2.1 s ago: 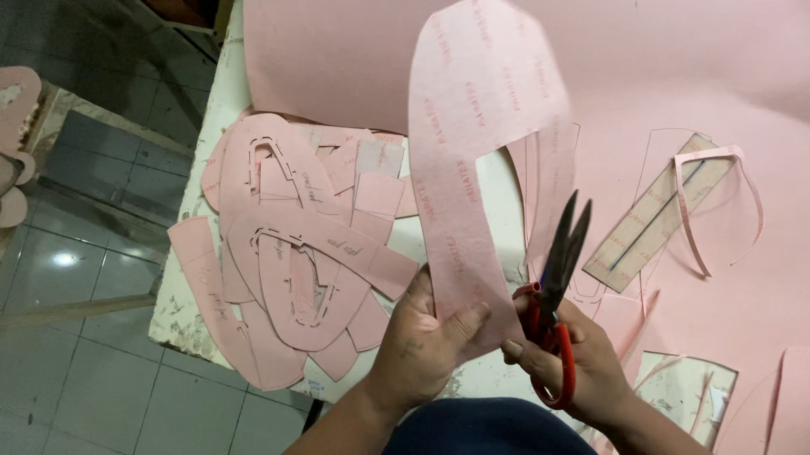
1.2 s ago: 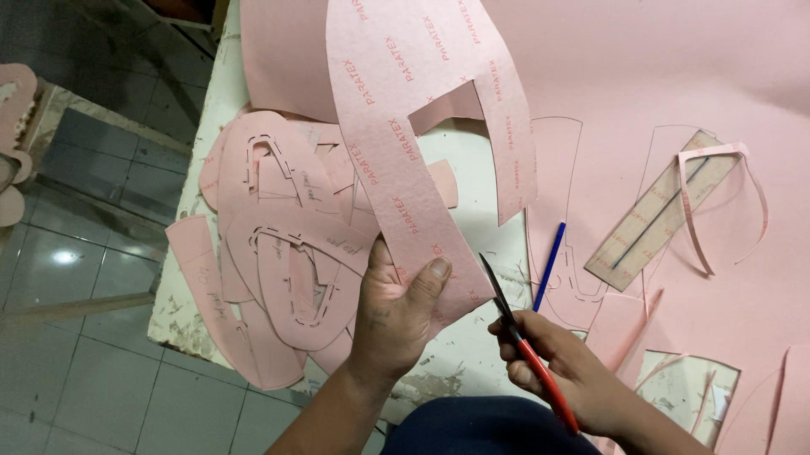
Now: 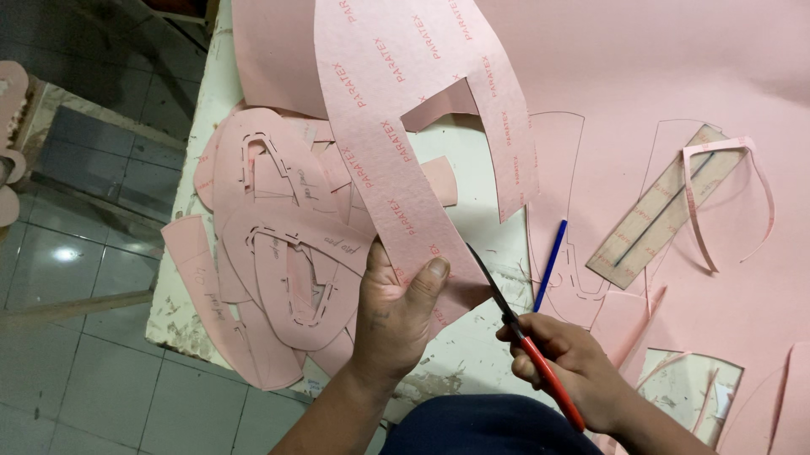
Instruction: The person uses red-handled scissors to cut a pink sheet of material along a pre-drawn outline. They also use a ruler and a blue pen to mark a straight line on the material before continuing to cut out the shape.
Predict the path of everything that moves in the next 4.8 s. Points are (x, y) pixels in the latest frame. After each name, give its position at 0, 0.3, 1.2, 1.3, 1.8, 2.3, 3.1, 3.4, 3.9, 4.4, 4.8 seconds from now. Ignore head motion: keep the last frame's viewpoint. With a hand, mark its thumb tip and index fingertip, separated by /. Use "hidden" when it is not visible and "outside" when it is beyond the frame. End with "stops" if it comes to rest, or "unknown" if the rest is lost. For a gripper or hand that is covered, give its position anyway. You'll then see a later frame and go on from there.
U-shaped pink pattern piece: (410, 120) (410, 120) (419, 132) (418, 132) (431, 141) (432, 152) (427, 167) (435, 174) (432, 180) (440, 192) (442, 195)
left hand: (440, 263)/(430, 225) (441, 264)/(430, 224) (452, 280)/(443, 238) (451, 280)/(442, 237) (445, 272)/(440, 240) (446, 276)/(440, 239) (438, 274)/(435, 243) (451, 292)/(447, 259) (451, 290)/(449, 261) (443, 281)/(444, 258) (446, 281)/(448, 257)
right hand: (514, 359)/(504, 337) (514, 360)/(507, 342) (512, 357)/(503, 338) (510, 357)/(504, 340) (497, 366)/(501, 344) (495, 361)/(500, 343) (492, 360)/(496, 342) (492, 362)/(479, 331) (496, 358)/(491, 346) (495, 357)/(489, 342) (494, 358)/(486, 341)

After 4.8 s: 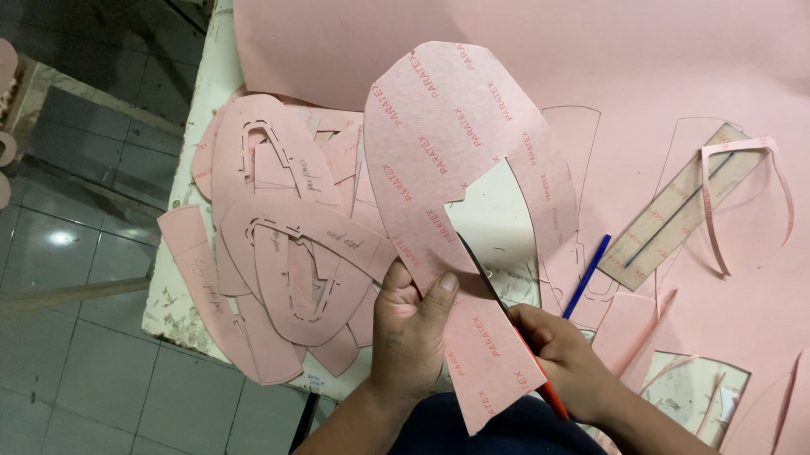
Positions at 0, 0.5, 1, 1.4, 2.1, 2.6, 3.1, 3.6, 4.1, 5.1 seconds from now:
red-handled scissors: (509, 316) (507, 316) (503, 305) (503, 304) (492, 288) (490, 286) (490, 280) (490, 281) (489, 280) (678, 273)
U-shaped pink pattern piece: (449, 190) (452, 192) (454, 203) (451, 203) (456, 214) (457, 214) (471, 223) (471, 224) (468, 227) (531, 273)
left hand: (452, 279)/(454, 254) (441, 265)/(443, 241) (445, 274)/(448, 252) (445, 274)/(447, 250) (441, 269)/(446, 245) (442, 268)/(444, 246) (443, 267)/(445, 250) (442, 268)/(444, 244) (441, 268)/(443, 243) (426, 310)/(411, 310)
right hand: (498, 356)/(489, 338) (501, 354)/(497, 341) (501, 351)/(491, 336) (501, 348)/(498, 339) (493, 337)/(483, 321) (492, 338)/(490, 331) (492, 330)/(473, 300) (493, 332)/(479, 312) (491, 333)/(486, 321) (640, 306)/(604, 278)

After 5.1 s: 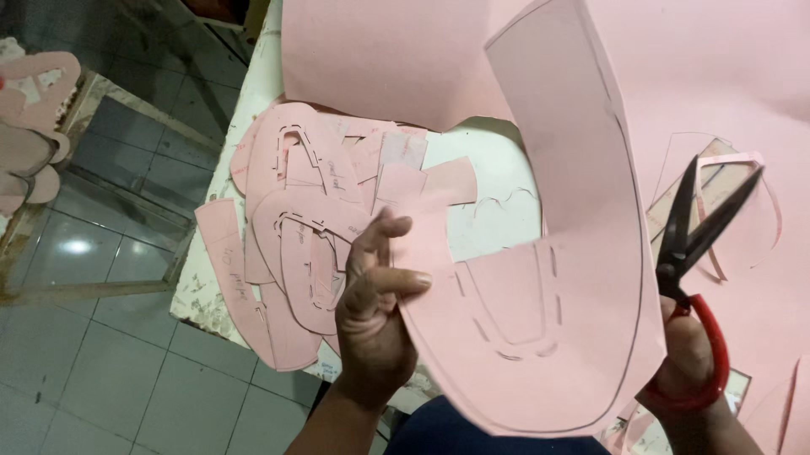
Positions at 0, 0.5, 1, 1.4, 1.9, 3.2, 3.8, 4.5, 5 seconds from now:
red-handled scissors: (678, 281) (629, 297) (633, 278) (620, 283) (568, 325) (647, 305) (626, 274) (518, 342) (521, 341)
U-shaped pink pattern piece: (538, 272) (502, 295) (475, 338) (474, 314) (472, 307) (592, 206) (497, 213) (387, 123) (386, 124)
left hand: (440, 295)/(428, 291) (407, 312)/(410, 267) (414, 337)/(417, 294) (422, 319)/(435, 290) (421, 266)/(429, 242) (463, 301)/(472, 274) (487, 347)/(519, 317) (477, 227)/(497, 202) (476, 230)/(495, 204)
right hand: (643, 312)/(608, 286) (566, 323)/(563, 300) (573, 296)/(594, 306) (565, 298)/(576, 305) (530, 347)/(545, 345) (591, 293)/(586, 292) (562, 292)/(568, 286) (486, 365)/(502, 334) (492, 360)/(503, 351)

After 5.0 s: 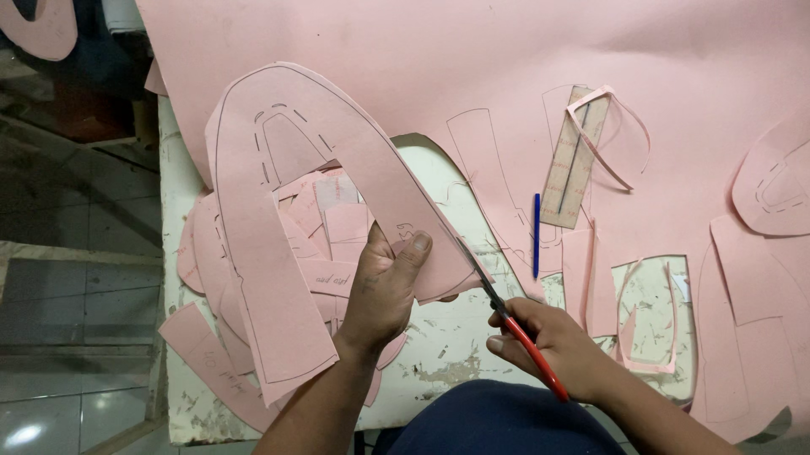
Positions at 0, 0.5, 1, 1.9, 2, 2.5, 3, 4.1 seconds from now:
red-handled scissors: (504, 313) (503, 314) (499, 313) (503, 315) (503, 315) (498, 308) (499, 311) (491, 297)
U-shaped pink pattern piece: (308, 179) (310, 181) (305, 186) (335, 204) (338, 206) (349, 216) (350, 220) (357, 240)
left hand: (423, 236)/(430, 208) (422, 237)/(426, 206) (430, 246)/(435, 221) (444, 260)/(452, 241) (439, 256)/(444, 236) (443, 259)/(445, 235) (447, 264)/(446, 239) (443, 259)/(453, 256)
right hand: (487, 342)/(493, 330) (491, 343)/(502, 345) (487, 343)/(497, 342) (487, 342)/(507, 346) (487, 343)/(508, 349) (481, 344)/(481, 319) (481, 341)/(484, 327) (481, 340)/(478, 321)

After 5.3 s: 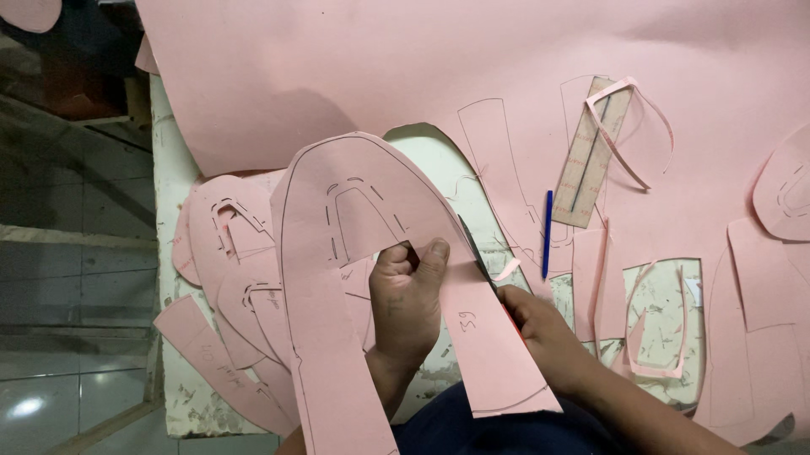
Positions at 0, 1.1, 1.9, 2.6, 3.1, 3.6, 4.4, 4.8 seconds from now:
red-handled scissors: (490, 281) (496, 304) (500, 294) (499, 283) (499, 284) (498, 282) (496, 266) (497, 266)
U-shaped pink pattern piece: (373, 250) (375, 253) (390, 259) (396, 262) (396, 265) (394, 261) (401, 260) (401, 259)
left hand: (441, 249)/(444, 265) (424, 235)/(439, 241) (441, 246)/(461, 259) (435, 232)/(445, 221) (437, 236)/(448, 228) (433, 232)/(444, 225) (438, 229)/(445, 219) (439, 228)/(450, 225)
right hand: (480, 333)/(476, 308) (494, 333)/(490, 326) (490, 322)/(496, 324) (485, 307)/(486, 302) (490, 314)/(490, 308) (485, 312)/(496, 316) (492, 295)/(487, 297) (486, 291)/(492, 300)

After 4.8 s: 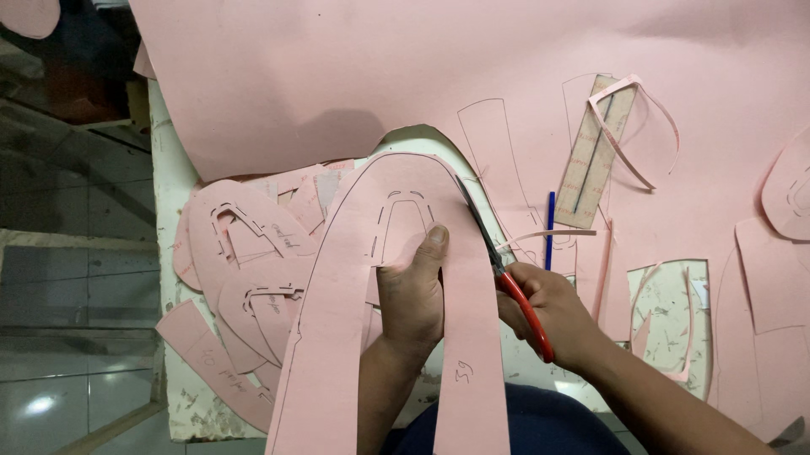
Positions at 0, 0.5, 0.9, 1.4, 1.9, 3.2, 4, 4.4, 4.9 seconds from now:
red-handled scissors: (499, 268) (494, 244) (493, 247) (491, 239) (496, 234) (505, 249) (525, 251) stops
U-shaped pink pattern piece: (401, 263) (405, 262) (404, 262) (406, 256) (411, 260) (429, 259) (434, 264) (433, 265) (429, 257)
left hand: (439, 232)/(450, 228) (447, 236)/(456, 232) (445, 238)/(454, 235) (446, 232)/(458, 239) (453, 236)/(468, 250) (421, 192)/(417, 190) (440, 191)/(431, 196) (439, 190)/(432, 188) (440, 182)/(435, 179)
right hand: (488, 293)/(495, 303) (494, 281)/(491, 275) (496, 280)/(493, 283) (482, 269)/(482, 268) (489, 266)/(493, 268) (496, 274)/(501, 279) (505, 278)/(506, 267) (506, 275)/(503, 268) (509, 275)/(509, 273)

